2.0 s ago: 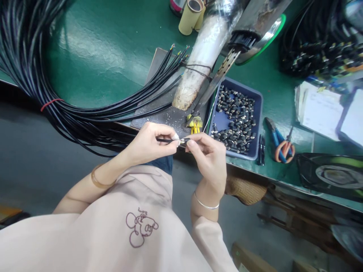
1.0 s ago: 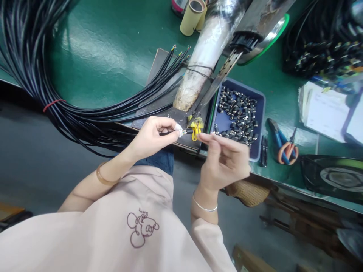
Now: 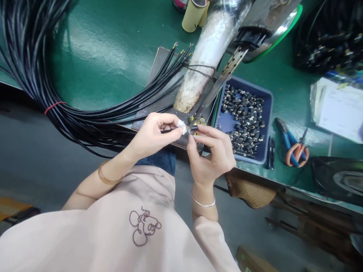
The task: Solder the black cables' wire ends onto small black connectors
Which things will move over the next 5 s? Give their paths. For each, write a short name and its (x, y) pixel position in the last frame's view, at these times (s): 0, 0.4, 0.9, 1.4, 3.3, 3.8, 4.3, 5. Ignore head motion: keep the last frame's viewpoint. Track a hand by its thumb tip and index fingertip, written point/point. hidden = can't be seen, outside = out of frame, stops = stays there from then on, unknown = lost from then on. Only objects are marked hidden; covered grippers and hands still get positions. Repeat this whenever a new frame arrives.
black cable: (167, 131) (166, 133) (166, 132) (166, 132) (159, 162) hidden hidden hidden
small black connector: (192, 131) (192, 131) (192, 129) (192, 129) (174, 169) hidden hidden hidden
thin solder wire: (218, 127) (219, 129) (218, 125) (218, 126) (243, 97) (247, 90) (245, 91) (221, 134)
left hand: (187, 133)/(181, 138) (189, 137)/(182, 138) (186, 134)/(185, 136) (189, 136)/(183, 136) (166, 166)/(167, 172) (161, 114)/(166, 116) (170, 135)/(169, 139) (186, 143)/(180, 142)
right hand: (191, 135)/(191, 139) (190, 137)/(190, 141) (191, 134)/(189, 136) (190, 136)/(189, 140) (231, 133)/(233, 141) (230, 123)/(235, 127) (231, 123)/(236, 125) (198, 144)/(200, 149)

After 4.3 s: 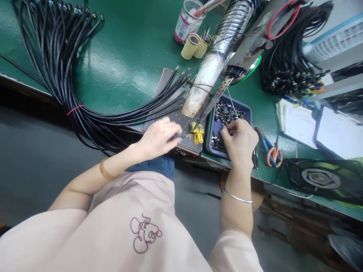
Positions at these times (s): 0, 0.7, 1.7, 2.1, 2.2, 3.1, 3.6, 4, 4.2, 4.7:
small black connector: hidden (203, 141) (199, 137) (195, 140) (193, 140) (195, 138) (196, 137) (195, 140) (194, 140) (198, 142)
thin solder wire: (233, 104) (220, 134) (218, 132) stops
left hand: (177, 137)/(176, 141) (192, 142)/(186, 142) (187, 142)/(187, 144) (186, 142)/(184, 147) (184, 141)/(184, 147) (186, 141)/(183, 146) (185, 142)/(184, 146) (188, 142)/(186, 145) (194, 143)/(186, 144) (194, 142)/(186, 143)
right hand: (224, 129)/(228, 131) (202, 143)/(204, 147) (198, 140)/(197, 140) (190, 141)/(189, 143) (190, 142)/(189, 142) (193, 143)/(191, 140) (193, 142)/(191, 138) (194, 142)/(190, 141) (191, 145)/(189, 143) (196, 147)/(195, 146)

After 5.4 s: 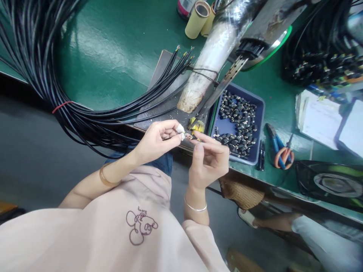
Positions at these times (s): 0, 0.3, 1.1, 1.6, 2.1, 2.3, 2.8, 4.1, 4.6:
small black connector: (193, 138) (194, 135) (197, 135) (194, 133) (193, 129) (193, 129) (192, 131) (193, 134) (194, 130)
left hand: (184, 139)/(179, 139) (185, 136)/(182, 140) (186, 141)/(182, 140) (185, 137)/(179, 138) (187, 131)/(182, 136) (188, 131)/(184, 136) (186, 134)/(182, 139) (185, 135)/(180, 139) (186, 130)/(181, 136)
right hand: (195, 143)/(196, 145) (192, 139)/(193, 142) (195, 141)/(196, 142) (193, 139)/(194, 141) (191, 134)/(190, 139) (191, 133)/(190, 138) (190, 140)/(190, 145) (191, 138)/(191, 141) (190, 135)/(190, 139)

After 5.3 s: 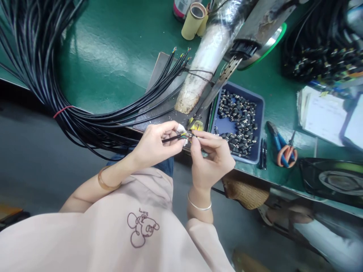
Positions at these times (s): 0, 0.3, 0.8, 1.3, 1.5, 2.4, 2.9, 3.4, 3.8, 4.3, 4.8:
left hand: (183, 141)/(178, 142) (181, 140)/(175, 145) (182, 140)/(176, 145) (183, 132)/(178, 138) (183, 131)/(177, 136) (184, 134)/(174, 139) (185, 138)/(179, 144) (185, 133)/(178, 139) (187, 132)/(179, 137) (187, 133)/(178, 137) (181, 142)/(177, 144)

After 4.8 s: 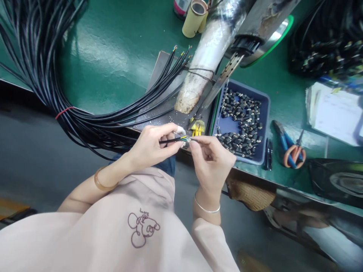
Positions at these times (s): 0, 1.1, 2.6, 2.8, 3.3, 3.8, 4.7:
black cable: (167, 141) (165, 148) (165, 147) (165, 148) (166, 143) (168, 139) (169, 134)
small black connector: (192, 140) (188, 146) (190, 149) (190, 145) (191, 141) (192, 134) (192, 130)
thin solder wire: (218, 134) (214, 137) (215, 138) (214, 138) (216, 141) (218, 134) (218, 129)
left hand: (181, 142)/(177, 145) (178, 145)/(171, 156) (182, 151)/(178, 154) (180, 148)/(175, 155) (180, 144)/(177, 147) (182, 136)/(177, 142) (183, 130)/(176, 140)
right hand: (191, 140)/(189, 140) (186, 145)/(185, 154) (184, 147)/(181, 145) (189, 145)/(185, 141) (217, 148)/(222, 145) (191, 137)/(188, 142) (190, 136)/(189, 144)

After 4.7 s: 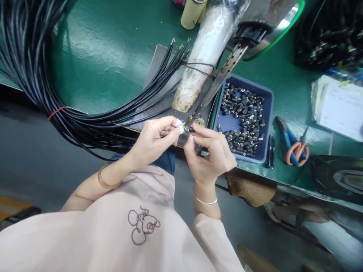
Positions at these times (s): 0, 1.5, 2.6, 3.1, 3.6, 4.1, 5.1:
black cable: (166, 134) (166, 133) (163, 146) (165, 141) (168, 136) (168, 133) (168, 132)
small black connector: (191, 129) (190, 128) (191, 142) (191, 137) (191, 131) stops
thin solder wire: (218, 128) (216, 127) (214, 133) (214, 138) (218, 131) (217, 127) (216, 127)
left hand: (181, 130)/(174, 141) (182, 131)/(180, 137) (178, 144)/(174, 154) (179, 139)/(176, 144) (181, 133)/(176, 137) (184, 132)/(177, 134) (184, 134)/(177, 135)
right hand: (188, 135)/(188, 144) (189, 133)/(188, 142) (189, 141)/(185, 144) (210, 146)/(217, 144) (191, 137)/(190, 146) (190, 137)/(190, 144) (190, 136)/(190, 143)

